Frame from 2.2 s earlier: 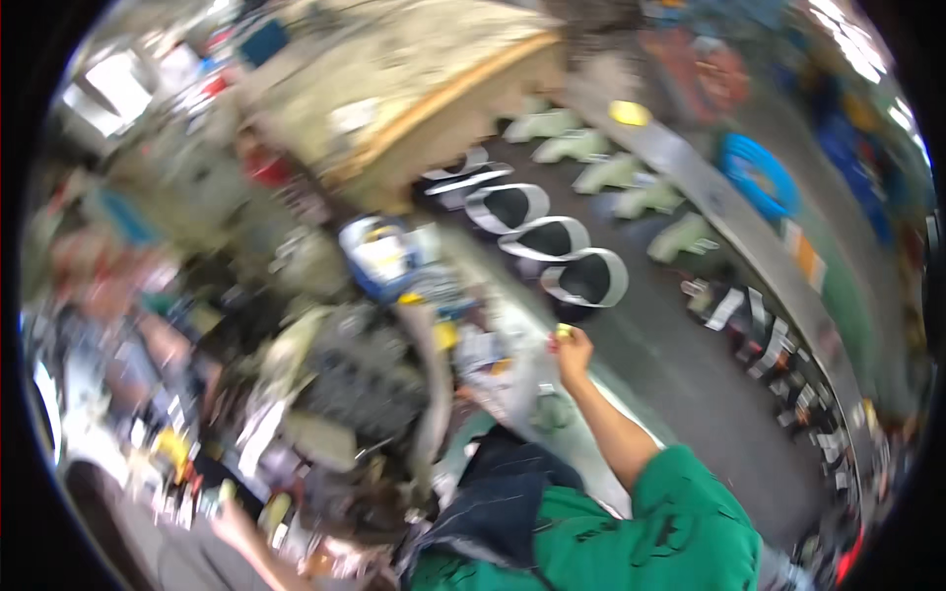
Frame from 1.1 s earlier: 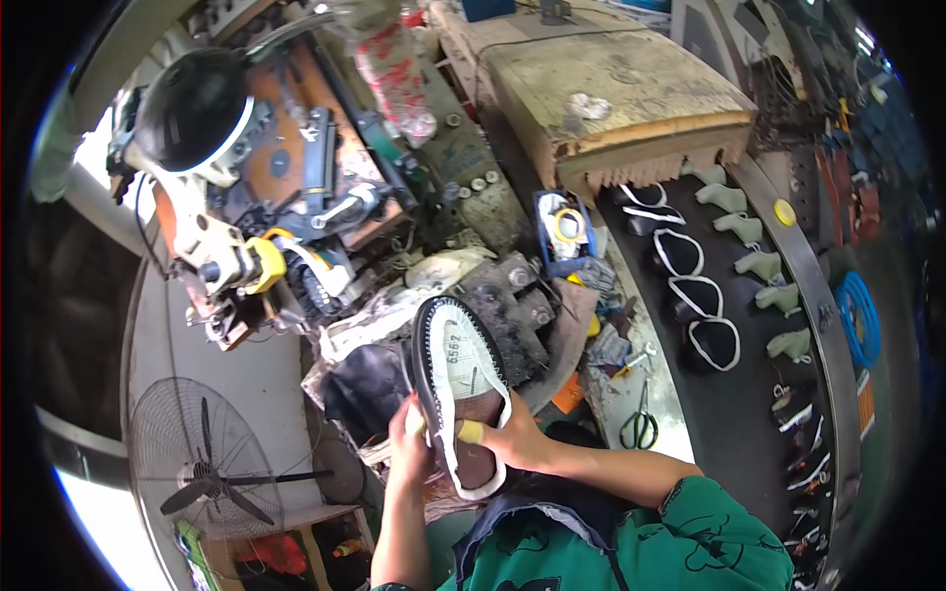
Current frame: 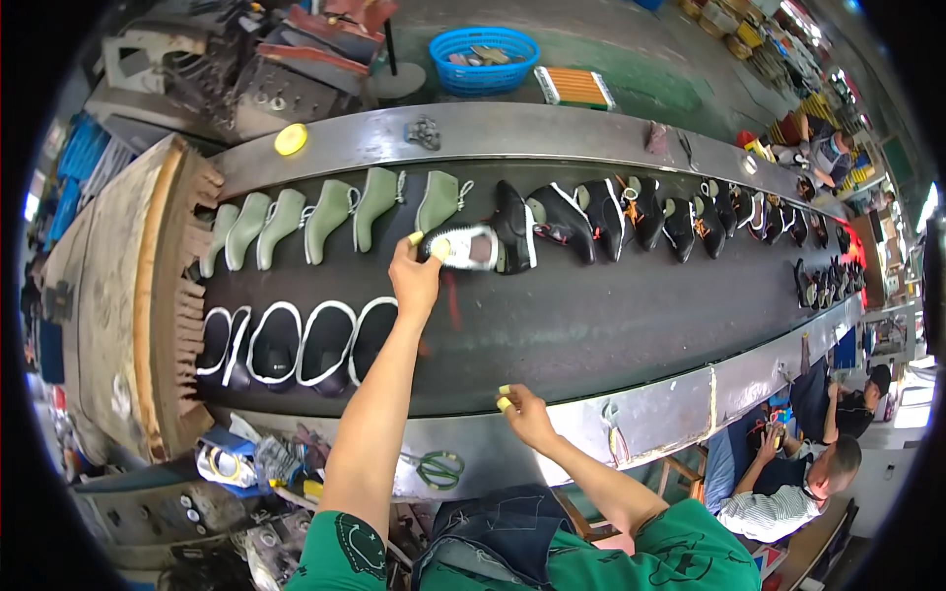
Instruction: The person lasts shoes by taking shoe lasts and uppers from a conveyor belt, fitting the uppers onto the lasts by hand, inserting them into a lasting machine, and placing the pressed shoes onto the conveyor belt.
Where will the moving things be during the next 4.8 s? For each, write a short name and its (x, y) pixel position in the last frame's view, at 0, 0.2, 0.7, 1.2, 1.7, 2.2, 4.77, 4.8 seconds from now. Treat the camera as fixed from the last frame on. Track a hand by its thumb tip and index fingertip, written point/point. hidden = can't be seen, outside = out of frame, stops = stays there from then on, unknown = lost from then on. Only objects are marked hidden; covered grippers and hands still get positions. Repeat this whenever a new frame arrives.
black shoe with red-orange laces on a last: (463, 248) (576, 241) stops
black shoe upper with orange laces: (374, 334) (374, 334) (402, 356) (499, 361) (431, 428) (389, 496) outside outside
green shoe last: (436, 204) (436, 204) (412, 189) (371, 281) (484, 432) (443, 509) outside outside
left hand: (445, 251)/(426, 238) (450, 247)/(444, 237) (408, 222)/(388, 210) (367, 317)/(354, 304) (381, 455)/(377, 436) (316, 540)/(322, 533) outside outside
right hand: (504, 403)/(505, 391) (456, 386)/(455, 372) (426, 409)/(424, 404) (496, 399)/(492, 379) (485, 382)/(474, 386) (442, 473)/(431, 476) outside outside

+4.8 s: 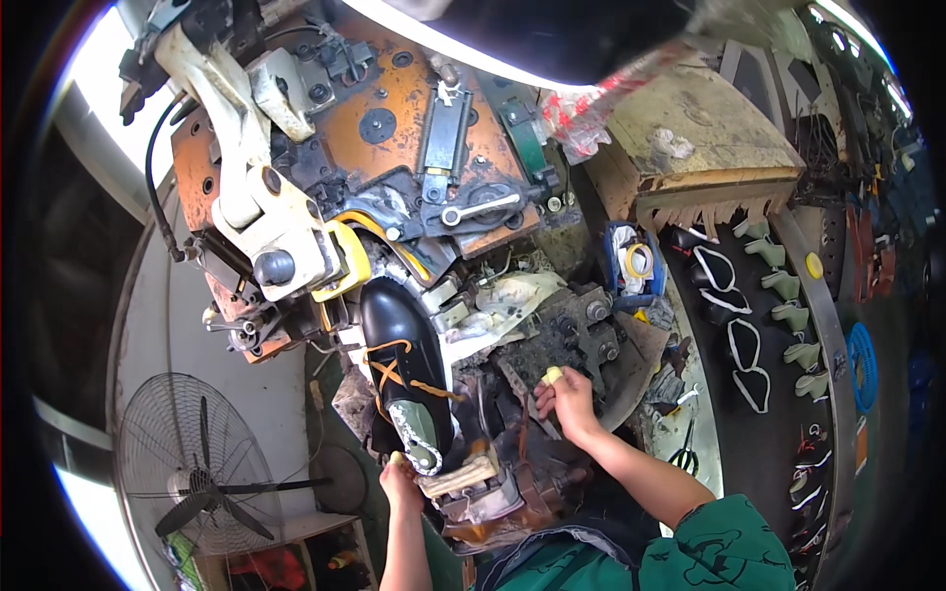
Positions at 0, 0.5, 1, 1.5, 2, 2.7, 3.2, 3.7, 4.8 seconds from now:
black shoe upper with orange laces: (404, 359) (412, 368) (416, 372) (413, 365) (418, 371) (417, 355) (598, 450) (744, 400) (813, 448)
green shoe last: (415, 430) (414, 420) (412, 415) (408, 411) (405, 413) (397, 399) hidden hidden (812, 412)
black shoe upper with brown laces: (751, 387) (751, 387) (751, 387) (751, 387) (751, 387) (751, 387) (751, 387) (751, 387) (735, 429)
left hand: (396, 451)/(403, 449) (432, 430)/(375, 402) (436, 423)/(377, 406) (433, 418)/(376, 399) (433, 408)/(369, 392) (415, 388)/(363, 376) (521, 437)/(521, 429) (739, 363)/(730, 357) (787, 380)/(795, 360)
right hand: (552, 373)/(544, 383) (590, 395)/(582, 408) (583, 404)/(576, 418) (579, 414)/(571, 427) (612, 414)/(603, 427) (617, 411)/(609, 423) (585, 485)/(588, 409) (706, 419)/(717, 385) (714, 445)/(713, 439)

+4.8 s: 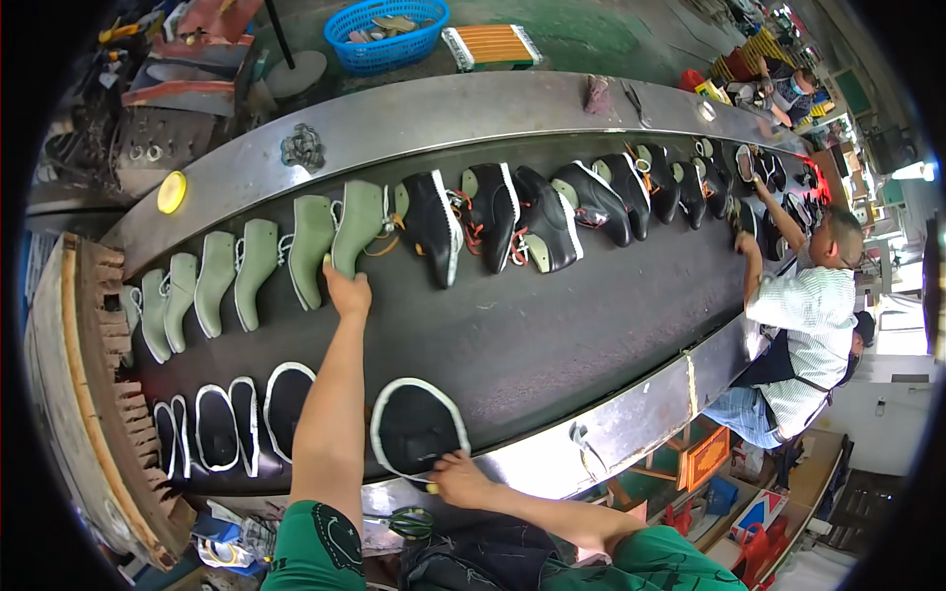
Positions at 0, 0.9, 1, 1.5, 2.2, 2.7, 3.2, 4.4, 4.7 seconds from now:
black shoe upper with brown laces: (418, 430) (363, 571) (356, 586) outside outside outside outside outside outside
green shoe last: (356, 225) (407, 581) outside outside outside outside outside outside hidden
left hand: (356, 279)/(324, 261) (319, 576)/(321, 558) (314, 587)/(313, 575) outside outside outside outside outside outside
right hand: (436, 488)/(429, 481) (415, 499)/(399, 501) (410, 521)/(398, 523) outside outside outside outside outside (434, 518)/(431, 511)

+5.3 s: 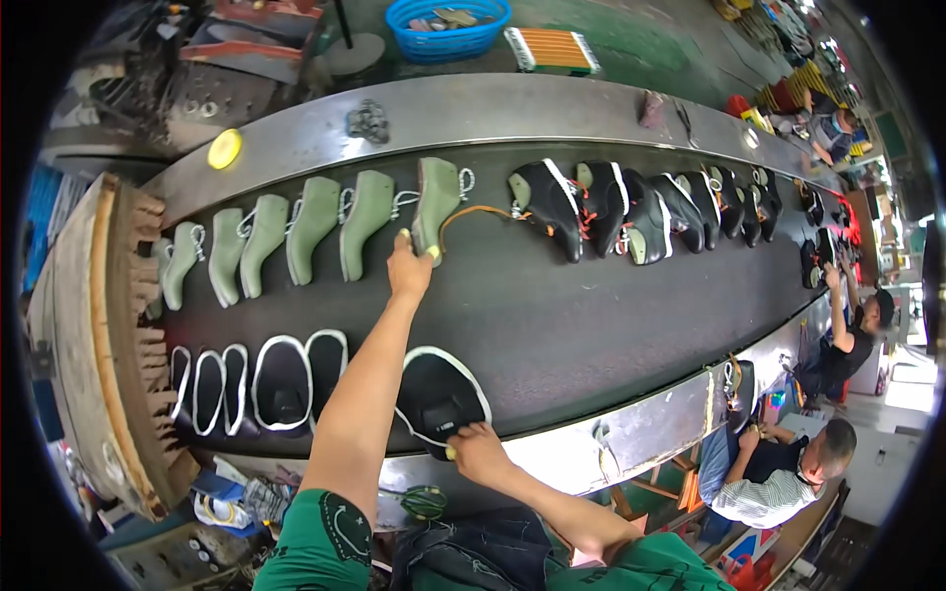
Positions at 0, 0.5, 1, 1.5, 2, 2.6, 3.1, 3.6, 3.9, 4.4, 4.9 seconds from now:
black shoe upper with brown laces: outside outside outside outside hidden hidden hidden hidden hidden outside (414, 507)
black shoe upper with brown laces: (440, 396) (430, 448) (326, 551) outside outside outside outside outside outside outside hidden
green shoe last: (435, 204) (413, 340) (380, 586) outside outside outside outside outside outside outside hidden
left hand: (425, 253)/(407, 239) (382, 360)/(379, 334) (281, 527)/(285, 517) outside outside outside outside outside outside outside (395, 444)/(379, 424)
right hand: (457, 453)/(452, 444) (475, 412)/(474, 402) (414, 479)/(403, 479) outside outside outside outside outside outside outside (458, 491)/(471, 462)

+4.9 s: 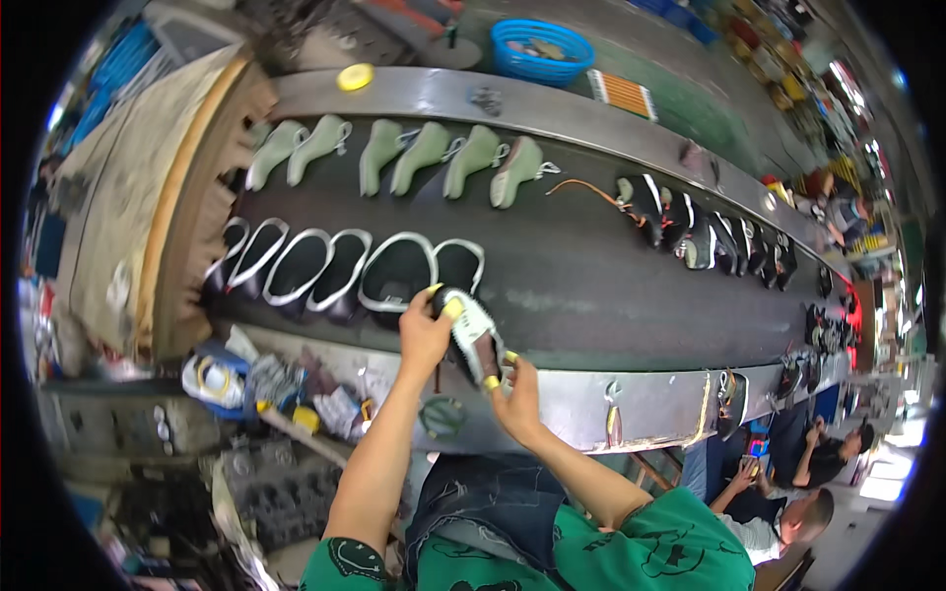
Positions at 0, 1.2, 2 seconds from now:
black shoe upper with brown laces: (473, 337) (635, 197) (635, 197)
black shoe upper with black laces: (458, 263) (465, 330) (317, 517)
green shoe last: (516, 170) (467, 262) (369, 570)
left hand: (453, 307)/(441, 291) (411, 295)/(419, 271) (226, 549)/(235, 538)
right hand: (484, 386)/(505, 358) (524, 284)/(520, 286) (309, 516)/(307, 518)

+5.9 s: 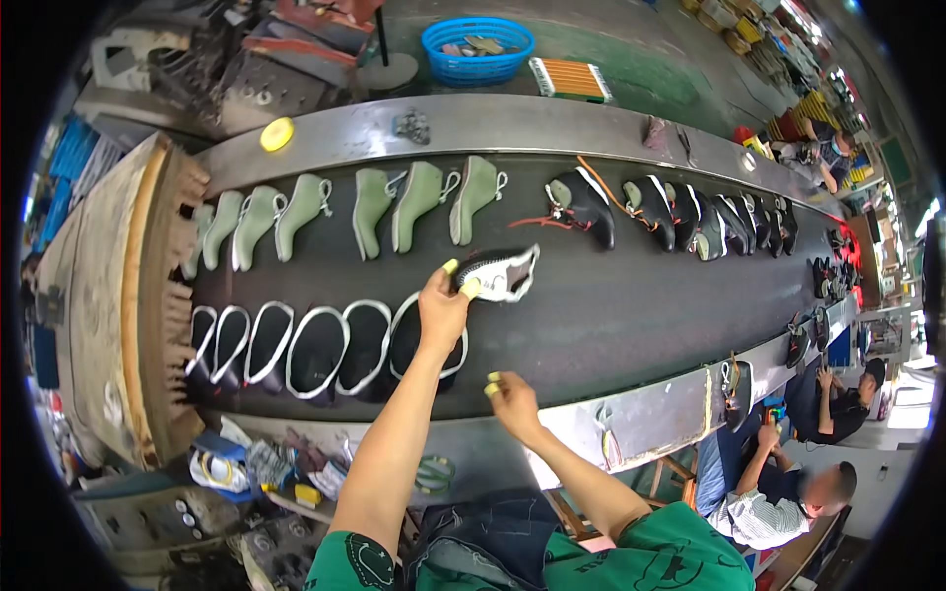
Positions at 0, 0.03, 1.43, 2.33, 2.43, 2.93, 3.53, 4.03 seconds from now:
black shoe upper with brown laces: (495, 275) (501, 256) hidden hidden hidden hidden hidden hidden
black shoe upper with red-orange laces: (414, 340) (414, 340) (341, 495) outside outside outside outside outside
green shoe last: (473, 197) (473, 197) (416, 488) outside stops
left hand: (470, 285)/(457, 264) (468, 274)/(459, 255) (274, 504)/(281, 497) outside outside outside outside outside
right hand: (492, 388)/(496, 378) (482, 380)/(486, 370) (408, 448)/(400, 453) outside outside outside outside outside

